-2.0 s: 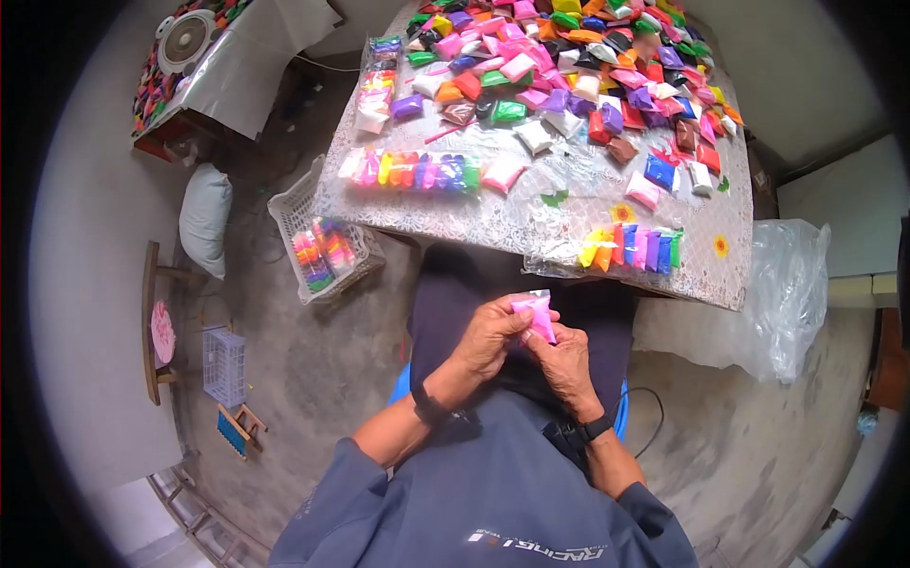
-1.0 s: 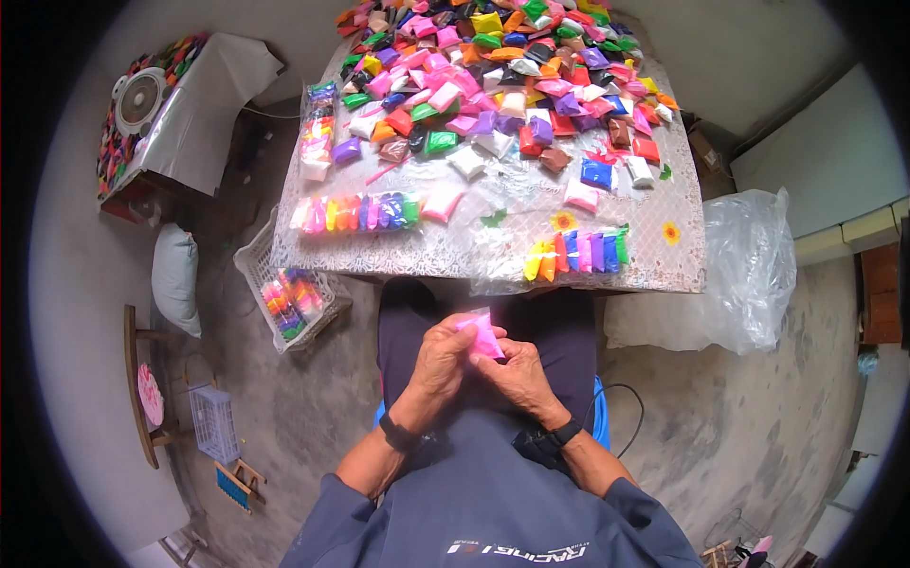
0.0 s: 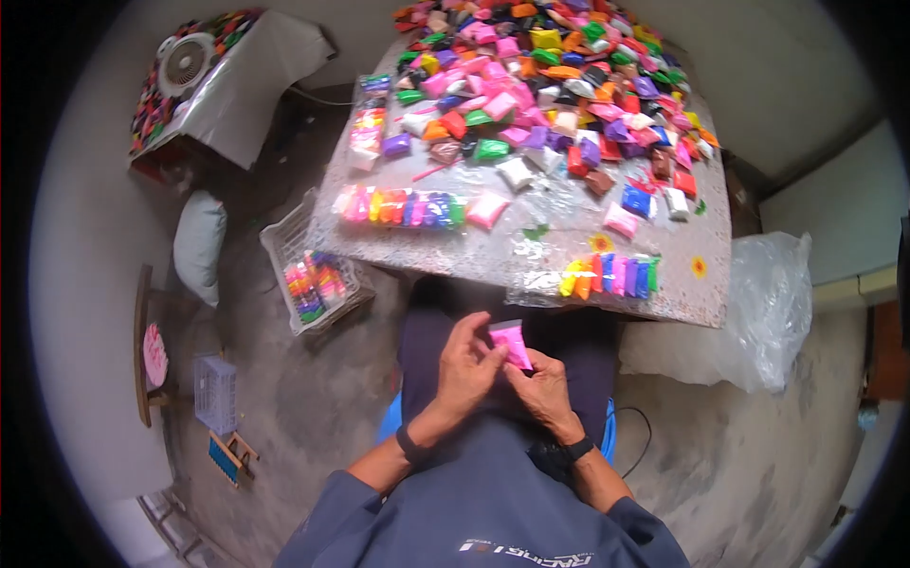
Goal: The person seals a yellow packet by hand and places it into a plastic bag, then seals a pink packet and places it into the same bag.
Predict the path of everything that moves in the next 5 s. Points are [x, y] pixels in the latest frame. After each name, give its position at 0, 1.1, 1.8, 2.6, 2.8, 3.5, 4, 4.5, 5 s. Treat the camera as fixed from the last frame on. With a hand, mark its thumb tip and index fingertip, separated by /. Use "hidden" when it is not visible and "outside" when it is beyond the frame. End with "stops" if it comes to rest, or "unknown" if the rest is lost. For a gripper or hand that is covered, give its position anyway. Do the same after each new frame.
pink clay packet: [512, 344] [514, 338] [506, 336] [518, 341] [521, 347] stops
left hand: [504, 345]/[487, 315] [524, 349]/[495, 308] [513, 345]/[506, 313] [514, 344]/[523, 329] [520, 344]/[527, 334] [523, 340]/[524, 344] [532, 351]/[528, 344] [520, 354]/[521, 353] [524, 354]/[521, 357]
right hand: [505, 362]/[502, 349] [517, 354]/[520, 338] [520, 356]/[523, 325] [535, 347]/[534, 337] [530, 352]/[526, 345] [527, 353]/[525, 341] [537, 349]/[531, 340] stops

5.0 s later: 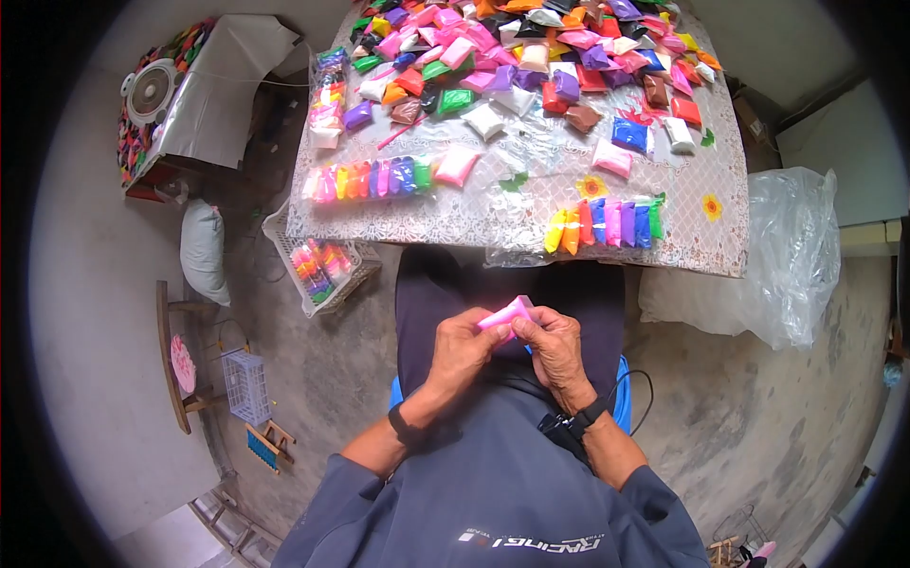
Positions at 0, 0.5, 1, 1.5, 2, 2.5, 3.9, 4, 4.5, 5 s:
pink clay packet: [509, 317] [509, 317] [512, 321] [508, 318] [510, 320] [507, 321] [520, 309] [519, 312] [524, 322] [517, 294]
left hand: [505, 324]/[504, 326] [506, 329]/[503, 329] [504, 329]/[502, 326] [500, 323]/[495, 322] [503, 323]/[498, 321] [500, 324]/[494, 323] [511, 309]/[506, 309] [511, 313]/[506, 311] [516, 318]/[513, 309] [516, 272]/[516, 269]

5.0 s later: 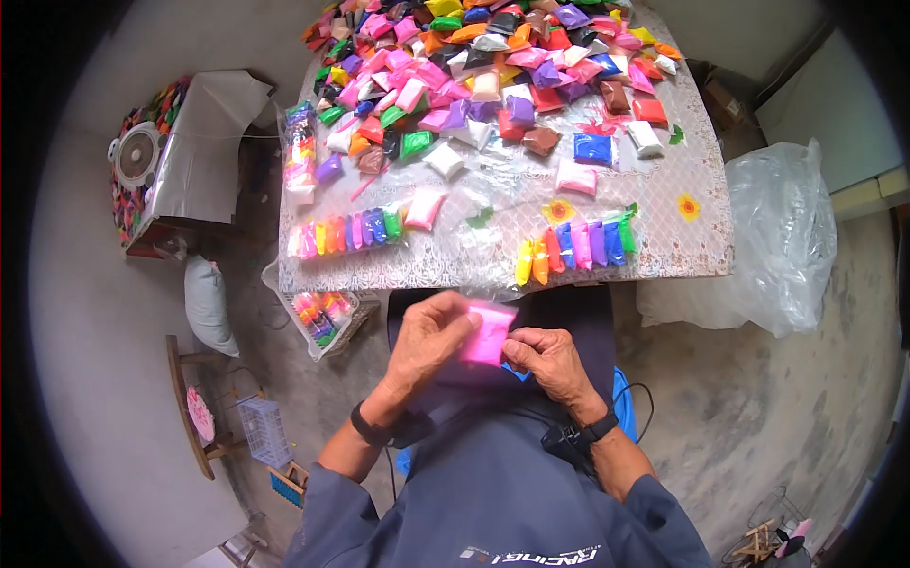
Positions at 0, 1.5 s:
pink clay packet: [486, 334] [510, 254]
left hand: [479, 315]/[481, 310] [507, 240]/[503, 226]
right hand: [503, 348]/[496, 346] [517, 317]/[508, 316]

